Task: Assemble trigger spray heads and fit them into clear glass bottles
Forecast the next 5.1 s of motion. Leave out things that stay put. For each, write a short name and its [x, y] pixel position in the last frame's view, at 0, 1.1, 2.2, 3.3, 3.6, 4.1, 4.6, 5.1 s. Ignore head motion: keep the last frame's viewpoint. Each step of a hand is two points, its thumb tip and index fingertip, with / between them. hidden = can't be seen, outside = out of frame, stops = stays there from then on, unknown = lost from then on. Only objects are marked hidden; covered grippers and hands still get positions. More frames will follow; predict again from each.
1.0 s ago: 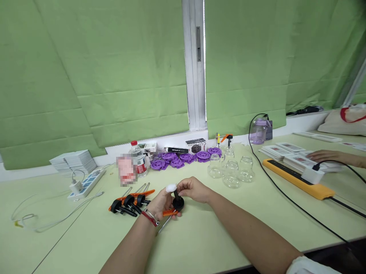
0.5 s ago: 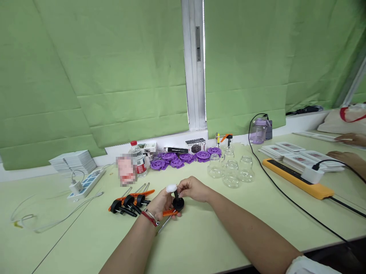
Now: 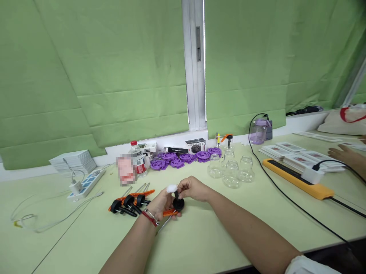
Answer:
black and orange trigger spray head: [178, 204] [178, 204] [177, 204] [177, 204] [177, 204] [177, 204] [178, 204] [173, 187]
left hand: [176, 184]/[182, 197] [176, 184]/[184, 196] [176, 184]/[184, 196] [174, 182]/[183, 193] [175, 183]/[183, 192] [176, 183]/[183, 192] [176, 182]/[184, 192] [165, 179]/[175, 177]
right hand: [179, 200]/[179, 194] [179, 195]/[178, 196] [179, 201]/[180, 194] [178, 199]/[179, 193] [179, 199]/[179, 193] [179, 199]/[179, 194] [179, 198]/[179, 194] [177, 183]/[179, 191]

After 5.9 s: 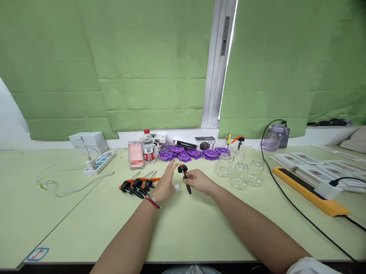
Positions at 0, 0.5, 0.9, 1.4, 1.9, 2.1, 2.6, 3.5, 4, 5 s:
black and orange trigger spray head: [184, 172] [172, 187] [173, 186] [174, 186] [174, 186] [174, 186] [174, 187] [166, 168] [168, 171] [181, 180]
clear glass bottle: [238, 177] [238, 177] [238, 177] [238, 177] [238, 177] [238, 177] [235, 174] [204, 169] [206, 174] [200, 183]
left hand: [180, 185]/[180, 165] [172, 179]/[173, 178] [172, 177]/[172, 182] [165, 171]/[165, 177] [163, 170]/[162, 176] [161, 172]/[164, 171] [176, 195]/[180, 181] [168, 171]/[167, 164] [170, 169]/[169, 166] [184, 178]/[184, 174]
right hand: [182, 182]/[187, 184] [182, 192]/[177, 187] [183, 191]/[179, 187] [185, 193]/[182, 182] [221, 185]/[219, 173] [235, 171]/[254, 160] [229, 182]/[239, 171] [204, 175]/[209, 167] [214, 167]/[212, 170] [206, 177]/[204, 174]

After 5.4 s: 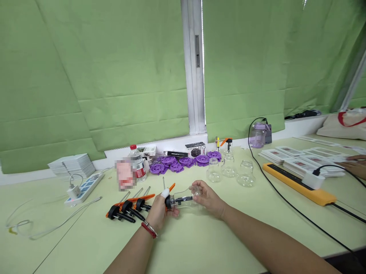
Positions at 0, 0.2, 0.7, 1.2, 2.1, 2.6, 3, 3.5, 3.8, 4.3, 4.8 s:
clear glass bottle: [188, 199] [188, 201] [186, 204] [187, 202] [180, 203] [186, 199] [186, 202] stops
left hand: [170, 190]/[174, 199] [171, 190]/[172, 200] [169, 188]/[170, 200] [169, 188]/[171, 202] [166, 189]/[166, 202] [168, 188]/[169, 198] [169, 190]/[168, 199] [168, 190]/[170, 200] [169, 190]/[171, 200] [168, 189]/[169, 199] [168, 189]/[168, 199]
right hand: [194, 197]/[194, 186] [192, 206]/[193, 187] [190, 222]/[188, 199] [192, 213]/[190, 189] [192, 214]/[182, 218] [190, 207]/[190, 185] [192, 218]/[187, 189] [191, 214]/[189, 188] [192, 200]/[190, 189] [194, 197]/[191, 184] [195, 189]/[191, 199]

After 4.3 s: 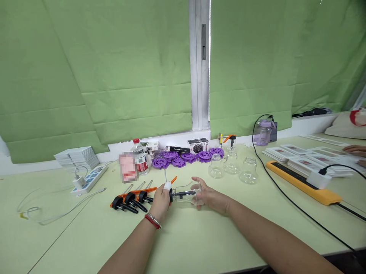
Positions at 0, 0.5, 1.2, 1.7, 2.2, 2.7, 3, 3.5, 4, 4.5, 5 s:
clear glass bottle: [190, 195] [191, 195] [188, 194] [186, 195] [187, 194] [187, 193] [183, 190] [183, 191] [184, 192] stops
left hand: [170, 182]/[171, 192] [170, 182]/[170, 192] [167, 182]/[167, 191] [166, 182]/[166, 190] [166, 182]/[167, 190] [167, 182]/[168, 191] [162, 181]/[165, 189] [163, 180]/[165, 189] [165, 181]/[166, 190] stops
right hand: [196, 191]/[193, 179] [197, 183]/[192, 193] [199, 181]/[191, 193] [197, 184]/[194, 199] [198, 183]/[194, 198] [195, 187]/[189, 191] [194, 196]/[192, 174] [194, 196]/[192, 175] [194, 192]/[191, 180] [195, 188]/[190, 183] [196, 186]/[190, 183]

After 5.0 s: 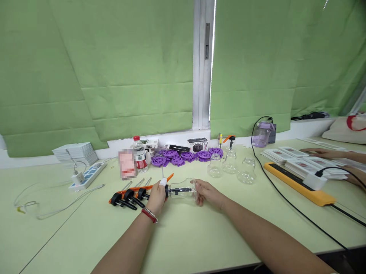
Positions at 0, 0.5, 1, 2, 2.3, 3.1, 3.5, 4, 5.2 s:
black and orange trigger spray head: [168, 190] [167, 190] [167, 190] [166, 190] [166, 190] [182, 171] [187, 160] [189, 155] [190, 154]
clear glass bottle: [185, 191] [184, 191] [184, 190] [183, 190] [184, 189] [188, 184] [187, 172] [190, 166] [191, 166]
black and orange trigger spray head: [142, 193] [142, 193] [142, 193] [142, 193] [142, 193] [142, 193] [146, 195] [162, 195] [160, 189]
left hand: [166, 179]/[165, 188] [165, 179]/[165, 188] [165, 178]/[166, 187] [164, 179]/[166, 187] [164, 179]/[164, 188] [173, 183]/[174, 182] [146, 186]/[145, 184] [164, 189]/[161, 189] [164, 179]/[161, 185]
right hand: [195, 184]/[189, 181] [193, 188]/[188, 179] [194, 183]/[188, 182] [192, 191]/[189, 175] [193, 186]/[189, 176] [187, 192]/[193, 176] [185, 178]/[192, 171] [187, 172]/[196, 162] [209, 171]/[219, 161]

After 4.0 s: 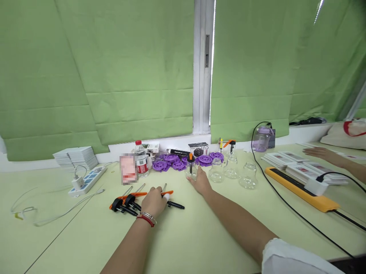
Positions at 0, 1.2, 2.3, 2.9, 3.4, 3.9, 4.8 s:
black and orange trigger spray head: [164, 200] [162, 194] [171, 196] [171, 198] [172, 198] [170, 197] [169, 196]
clear glass bottle: [216, 170] [216, 169] [187, 195] [189, 196] [189, 197] [188, 196] [187, 194]
left hand: [166, 194]/[163, 195] [166, 184]/[163, 190] [171, 183]/[172, 190] [172, 184]/[174, 195] [173, 185]/[175, 195] [172, 184]/[173, 193] [167, 185]/[173, 195]
right hand: [189, 177]/[197, 167] [211, 176]/[221, 166] [194, 205]/[187, 186] [194, 209]/[191, 183] [193, 199]/[191, 183] [197, 199]/[192, 184] [197, 194]/[191, 182]

